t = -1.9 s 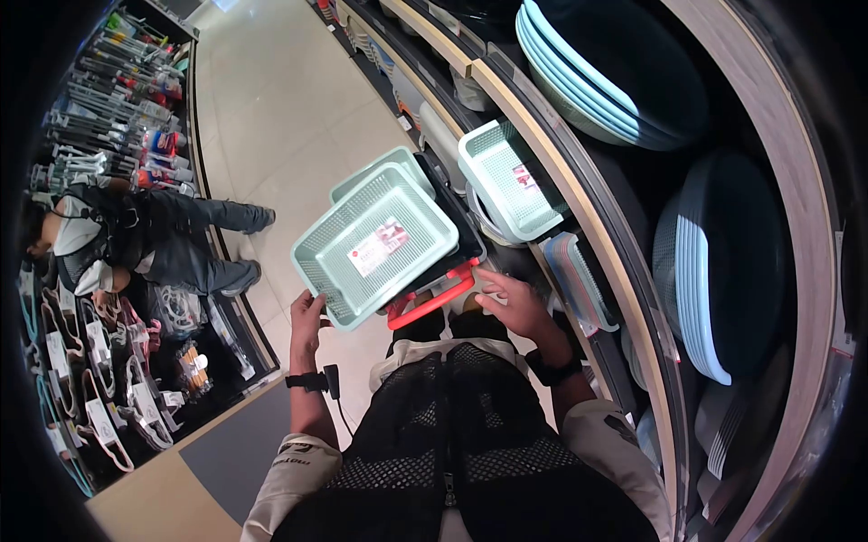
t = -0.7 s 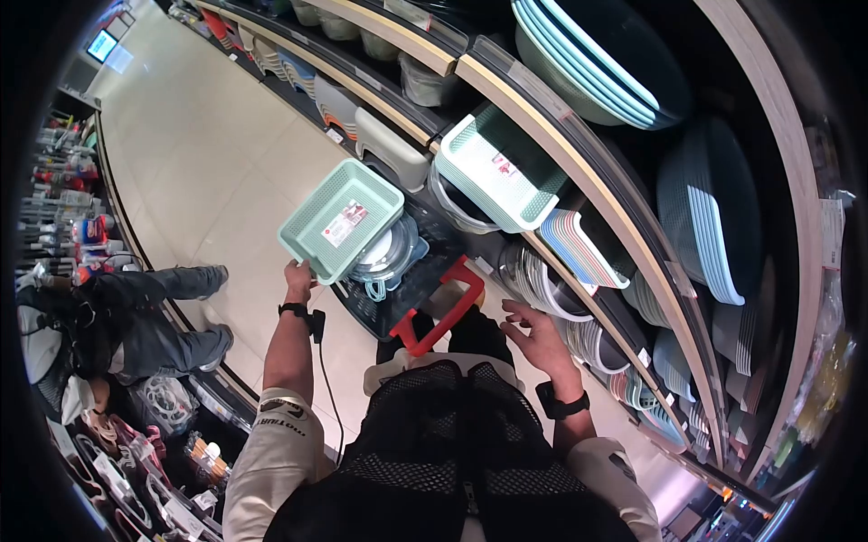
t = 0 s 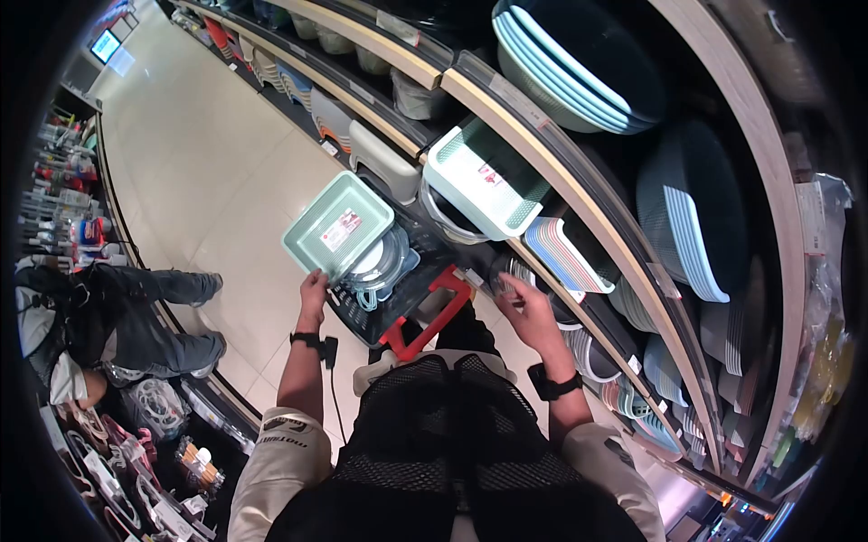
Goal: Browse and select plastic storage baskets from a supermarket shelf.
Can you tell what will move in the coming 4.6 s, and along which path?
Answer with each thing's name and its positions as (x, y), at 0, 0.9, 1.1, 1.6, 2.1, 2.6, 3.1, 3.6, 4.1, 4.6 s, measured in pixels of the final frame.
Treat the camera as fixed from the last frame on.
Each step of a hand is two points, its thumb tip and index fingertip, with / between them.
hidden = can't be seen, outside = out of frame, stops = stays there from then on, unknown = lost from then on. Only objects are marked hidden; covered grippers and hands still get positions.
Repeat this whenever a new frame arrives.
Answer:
mint green perforated plastic basket: (339, 228) (342, 204) stops
mint green perforated plastic basket: (488, 178) (494, 172) (492, 178) (456, 214) (423, 248) (409, 276) (404, 276) (403, 279) (399, 287) (401, 289)
left hand: (326, 273)/(323, 271) (357, 290)/(362, 278) (367, 286)/(372, 273) (371, 262)/(367, 235) (349, 281)/(349, 255) (326, 306)/(333, 281) (293, 284)/(317, 271) (286, 285)/(314, 273) (295, 288)/(307, 270) (304, 294)/(315, 278)
right hand: (499, 303)/(502, 276) (511, 220)/(518, 213) (526, 217)/(534, 209) (450, 312)/(446, 283) (498, 280)/(497, 262) (509, 254)/(502, 240) (508, 265)/(496, 252) (510, 264)/(497, 262) (505, 258)/(493, 260) (503, 262)/(491, 265)

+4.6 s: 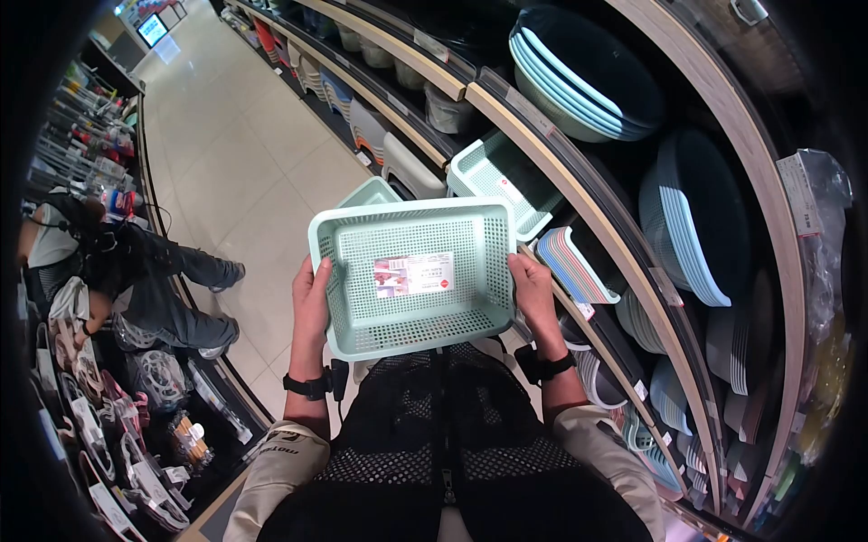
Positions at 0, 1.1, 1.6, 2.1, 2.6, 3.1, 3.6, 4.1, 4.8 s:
mint green perforated plastic basket: (414, 275) (428, 284) (418, 310) (437, 283) (436, 250) (430, 256) (429, 258) stops
left hand: (325, 260)/(337, 250) (349, 287)/(339, 234) (339, 299)/(313, 219) (319, 253)/(328, 262) (324, 257)/(348, 264) (321, 264)/(346, 270) (329, 263)/(349, 264) (330, 264)/(345, 266) (336, 271)/(350, 274)
right hand: (510, 257)/(500, 260) (501, 266)/(500, 243) (497, 285)/(487, 262) (533, 254)/(504, 257) (525, 256)/(515, 249) (524, 260)/(512, 259) (517, 258)/(505, 258) stops

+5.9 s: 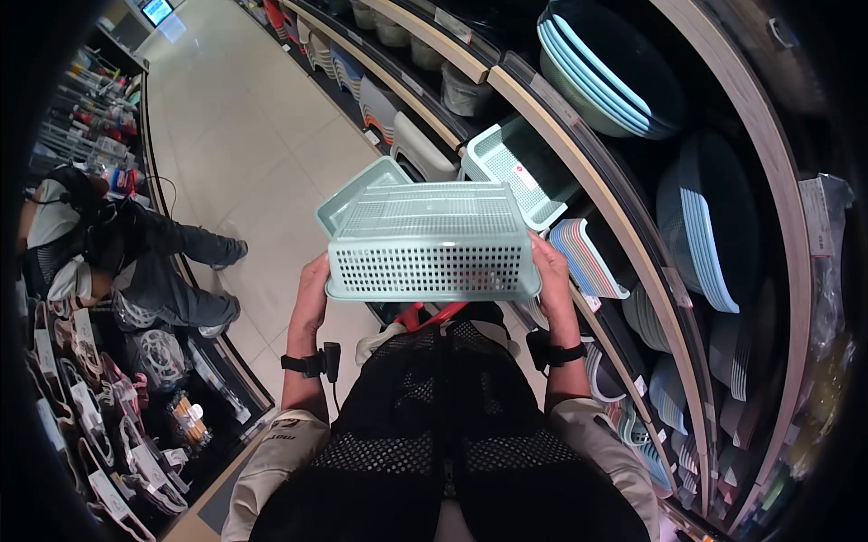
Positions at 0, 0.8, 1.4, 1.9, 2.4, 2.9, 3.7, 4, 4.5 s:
mint green perforated plastic basket: (431, 244) (431, 243) (432, 251) (396, 238) (367, 203) (370, 204) stops
left hand: (326, 255)/(346, 250) (352, 272)/(351, 254) (370, 287)/(363, 253) (343, 289)/(337, 264) (334, 245)/(325, 232) (337, 241)/(330, 231) (379, 277)/(383, 276) (379, 277)/(382, 270) (378, 273)/(383, 264)
right hand: (530, 242)/(520, 227) (518, 244)/(518, 237) (512, 251)/(524, 224) (491, 261)/(495, 232) (502, 268)/(504, 252) (513, 276)/(514, 260) (525, 226)/(533, 211) (525, 223)/(531, 213) (532, 230)/(539, 221)

